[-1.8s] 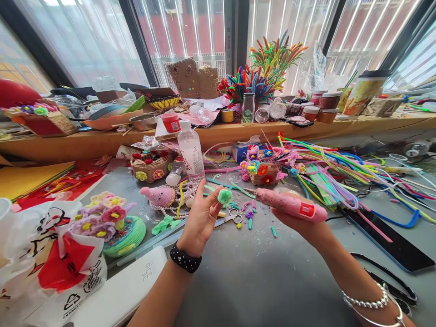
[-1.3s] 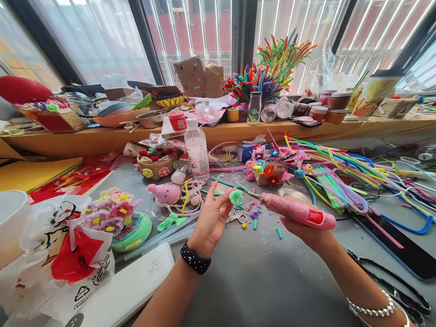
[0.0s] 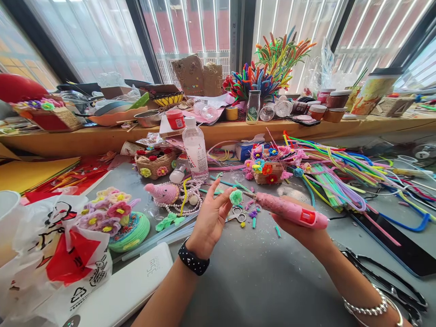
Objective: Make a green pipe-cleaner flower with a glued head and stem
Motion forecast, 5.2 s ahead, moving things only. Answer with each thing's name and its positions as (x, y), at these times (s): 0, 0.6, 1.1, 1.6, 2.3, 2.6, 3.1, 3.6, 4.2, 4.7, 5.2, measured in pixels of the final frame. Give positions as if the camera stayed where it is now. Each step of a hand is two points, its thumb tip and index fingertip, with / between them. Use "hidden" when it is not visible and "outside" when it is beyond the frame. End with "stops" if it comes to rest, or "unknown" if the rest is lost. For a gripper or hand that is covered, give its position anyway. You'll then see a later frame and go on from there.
right hand: (274, 215)/(258, 201) (283, 219)/(285, 225) (285, 222)/(288, 228) (284, 222)/(281, 227) (278, 220)/(260, 206) (282, 222)/(260, 205) (275, 220)/(257, 205) (280, 222)/(260, 206) (280, 220)/(262, 203) (282, 221)/(258, 206) (275, 214)/(260, 201)

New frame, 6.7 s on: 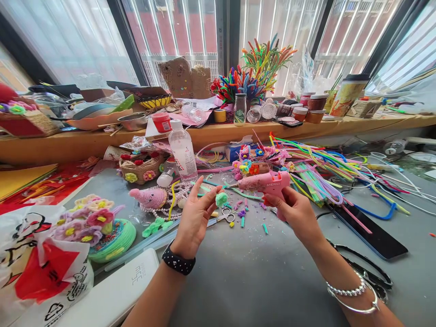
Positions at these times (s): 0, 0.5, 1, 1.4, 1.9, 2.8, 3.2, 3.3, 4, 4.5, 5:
green pipe-cleaner flower with stem: (221, 199) (218, 202) (220, 200) (226, 194) (225, 190) (222, 192) (223, 190) (223, 190) (228, 191) stops
left hand: (217, 191)/(203, 177) (219, 189)/(216, 181) (217, 188)/(219, 192) (215, 187)/(219, 190) (213, 190)/(214, 189) (215, 191)/(214, 189) (214, 192)/(214, 189) (215, 192)/(214, 189) (220, 193)/(219, 191) stops
right hand: (268, 196)/(270, 198) (272, 190)/(272, 200) (271, 193)/(272, 203) (274, 189)/(269, 198) (272, 191)/(273, 196) (267, 201)/(275, 204) (269, 200)/(271, 201) (269, 200)/(271, 201) (268, 199)/(281, 205) stops

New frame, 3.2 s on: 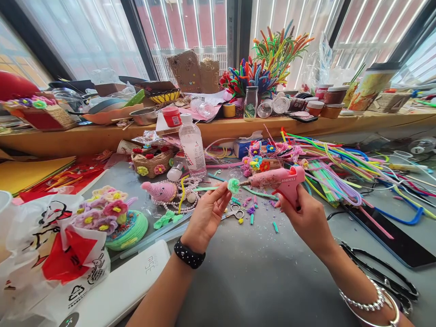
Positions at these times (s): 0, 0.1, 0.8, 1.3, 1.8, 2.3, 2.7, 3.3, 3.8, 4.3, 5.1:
pink hot glue gun: (281, 182) (281, 182) (289, 183) (285, 183) (288, 182) (289, 186) (286, 184) (284, 185) (289, 184) stops
green pipe-cleaner flower with stem: (233, 185) (233, 185) (238, 187) stops
left hand: (224, 187)/(224, 184) (225, 187)/(225, 184) (230, 189)/(230, 187) stops
right hand: (281, 198)/(283, 198) (281, 198)/(283, 198) (281, 196)/(294, 203) (283, 196)/(291, 203) (280, 196)/(291, 201) (279, 197)/(292, 203) (280, 196)/(291, 205) (281, 196)/(291, 205) (283, 196)/(296, 206) (283, 196)/(294, 203) (281, 196)/(296, 206)

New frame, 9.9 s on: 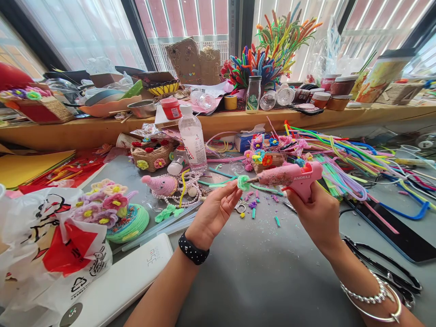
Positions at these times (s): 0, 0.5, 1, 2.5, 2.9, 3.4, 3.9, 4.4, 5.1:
pink hot glue gun: (294, 178) (294, 178) (294, 178) (293, 178) (292, 178) (294, 178) (299, 173) (297, 171) (304, 171)
green pipe-cleaner flower with stem: (243, 183) (243, 183) (243, 183) (243, 182) (242, 182) (242, 182) (241, 182) (232, 176) (229, 176)
left hand: (235, 186)/(235, 182) (235, 187)/(234, 181) (235, 188)/(232, 182) (234, 187)/(232, 183) (234, 187)/(232, 183) (233, 187)/(231, 182) (233, 185)/(232, 180) (224, 180)/(227, 176) (222, 179)/(223, 175)
right hand: (289, 190)/(300, 198) (290, 191)/(300, 199) (289, 191)/(300, 199) (288, 191)/(298, 196) (288, 190)/(296, 194) (288, 189)/(299, 196) (287, 184)/(301, 189) (300, 186)/(299, 185) (318, 199)/(300, 184)

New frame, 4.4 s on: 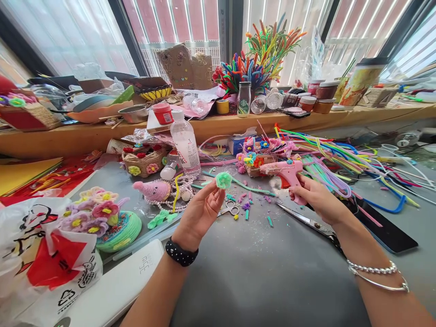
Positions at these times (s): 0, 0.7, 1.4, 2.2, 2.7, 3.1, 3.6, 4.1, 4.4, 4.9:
pink hot glue gun: (285, 173) (290, 173) (275, 184) (287, 189) stops
green pipe-cleaner flower with stem: (223, 180) (221, 180) (221, 179) (201, 171) (193, 168) (207, 172) (229, 184) (238, 190) (244, 194) (245, 195)
small yellow pipe-cleaner ball: (236, 217) (236, 217) (236, 217) (236, 217) (236, 217) (239, 214) (243, 209) (261, 195) (261, 193) (257, 198)
left hand: (217, 184)/(219, 180) (215, 183)/(215, 180) (214, 182)/(215, 178) (196, 178)/(199, 168) (187, 176)/(188, 171) (200, 178)/(200, 174) (221, 184)/(221, 182) (231, 190)/(231, 187) (237, 193)/(235, 190) (237, 192)/(234, 190)
right hand: (289, 187)/(289, 186) (304, 199)/(289, 185) (284, 196)/(279, 186) (296, 191)/(298, 193) (243, 216)/(237, 217) (242, 219)/(239, 222) (249, 209)/(245, 207) (265, 197)/(264, 194) (267, 196)/(269, 185) (265, 201)/(265, 189)

